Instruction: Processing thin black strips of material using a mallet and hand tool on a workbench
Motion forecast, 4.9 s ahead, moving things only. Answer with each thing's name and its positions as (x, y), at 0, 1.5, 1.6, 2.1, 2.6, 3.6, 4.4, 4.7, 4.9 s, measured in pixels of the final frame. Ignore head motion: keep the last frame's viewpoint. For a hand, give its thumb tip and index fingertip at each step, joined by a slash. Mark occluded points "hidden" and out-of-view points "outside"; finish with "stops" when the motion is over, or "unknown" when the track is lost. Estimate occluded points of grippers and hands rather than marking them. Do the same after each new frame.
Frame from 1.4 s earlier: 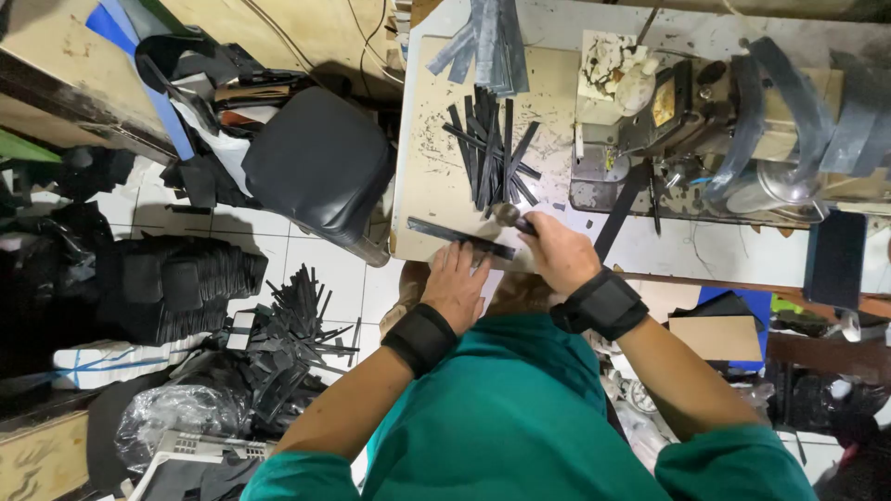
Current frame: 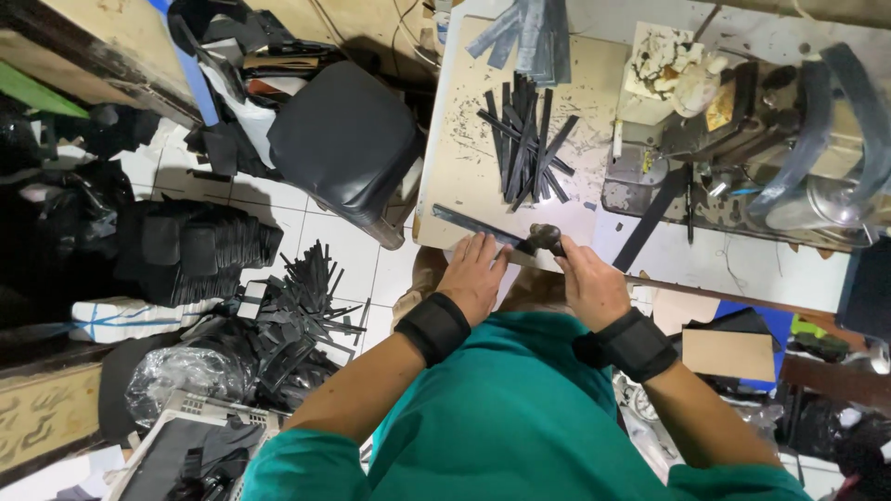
metal hammer with dark handle: (560, 250) (498, 227) (494, 225) (473, 214) (470, 211) (549, 249) (601, 222) (603, 197) (601, 207)
thin black strip: (484, 230) (491, 230) (490, 228) (478, 226) (475, 223) (488, 233) (497, 242) (497, 253) (494, 257)
left hand: (494, 290)/(507, 249) (505, 277)/(513, 254) (508, 280)/(512, 255) (504, 296)/(514, 266) (500, 297)/(512, 267) (491, 299)/(504, 258) (517, 266)/(513, 269) (512, 266)/(513, 264) (505, 261)/(505, 261)
right hand: (559, 261)/(559, 238) (500, 239)/(500, 213) (494, 236)/(495, 210) (472, 224)/(475, 202) (468, 222)/(471, 199) (550, 259)/(551, 235) (601, 237)/(608, 206) (599, 226)/(607, 185) (603, 226)/(609, 193)

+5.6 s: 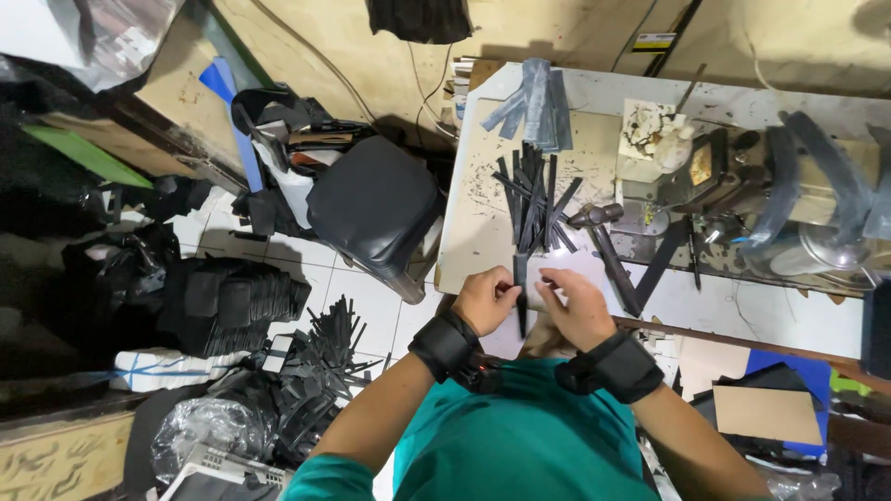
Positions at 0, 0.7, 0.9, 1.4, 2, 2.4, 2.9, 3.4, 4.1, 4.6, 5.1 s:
thin black strip: (521, 294) (503, 279) (499, 280) (491, 285) (488, 286) (498, 283) stops
left hand: (517, 289)/(510, 286) (482, 307)/(486, 276) (482, 312)/(484, 282) (484, 313)/(483, 288) (477, 321)/(483, 284) (474, 326)/(482, 287) (478, 316)/(484, 274) stops
right hand: (539, 288)/(539, 273) (509, 283)/(503, 274) (506, 281)/(497, 273) (498, 281)/(489, 271) (493, 282)/(487, 272) (500, 286)/(496, 283) (503, 287)/(497, 281) (507, 290)/(496, 284) stops

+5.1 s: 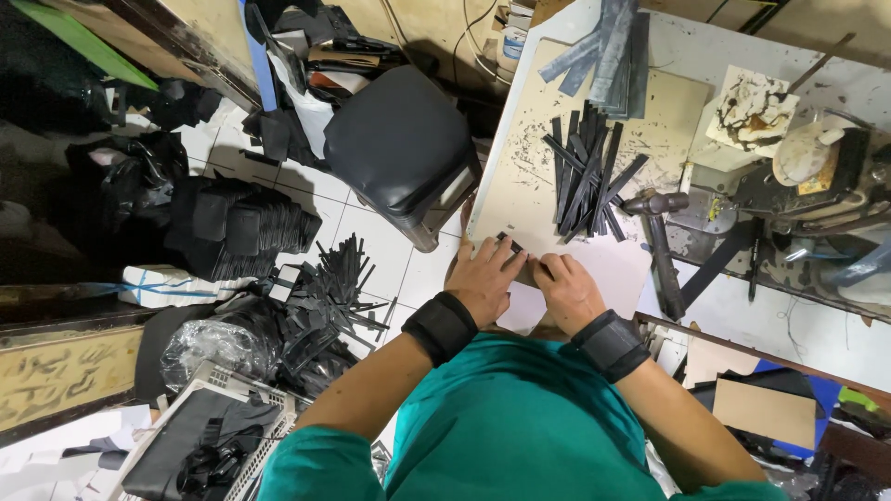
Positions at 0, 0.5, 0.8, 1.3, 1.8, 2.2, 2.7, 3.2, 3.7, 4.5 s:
right hand: (542, 275)/(536, 269) (545, 279)/(537, 273) (545, 280)/(538, 274) (546, 284)/(540, 278) stops

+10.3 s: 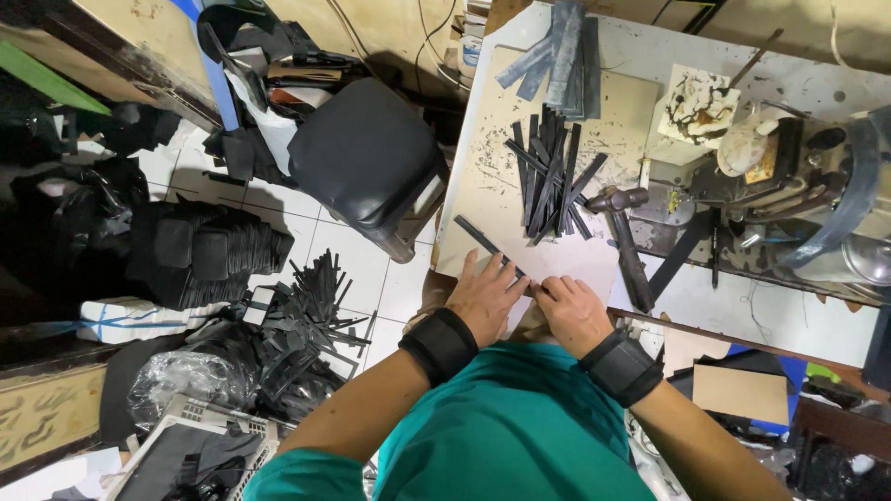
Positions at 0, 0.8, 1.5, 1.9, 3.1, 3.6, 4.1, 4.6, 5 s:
right hand: (536, 303)/(540, 303) (544, 300)/(541, 298) (555, 307)/(545, 296) stops

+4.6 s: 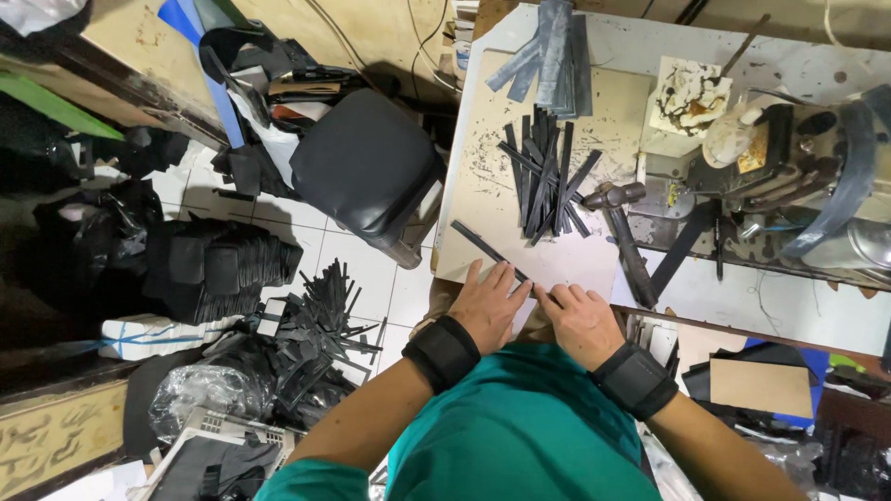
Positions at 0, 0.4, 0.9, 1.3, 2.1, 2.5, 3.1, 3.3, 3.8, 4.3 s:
metal hammer with dark handle: (626, 241) (626, 241) (626, 241) (626, 241) (626, 239) (622, 237) (622, 287) (617, 300) (609, 298) (588, 289)
thin black strip: (497, 256) (497, 254) (498, 256) (500, 256) (508, 265) (505, 270) (524, 276) stops
left hand: (510, 322)/(528, 285) (509, 310)/(525, 275) (500, 287)/(493, 249) (487, 268)/(476, 233) (495, 277)/(495, 253) (505, 282)/(510, 276) (536, 280)/(530, 285) (531, 289)/(531, 286) (523, 298)/(533, 280) (514, 302)/(524, 281)
right hand: (553, 312)/(540, 292) (555, 314)/(537, 289) (559, 314)/(539, 289) (558, 316)/(540, 290) (615, 272)/(617, 245) (612, 253)/(630, 224) (607, 294)/(613, 277) (604, 306)/(613, 295) (601, 311)/(612, 303) (580, 303)/(593, 297)

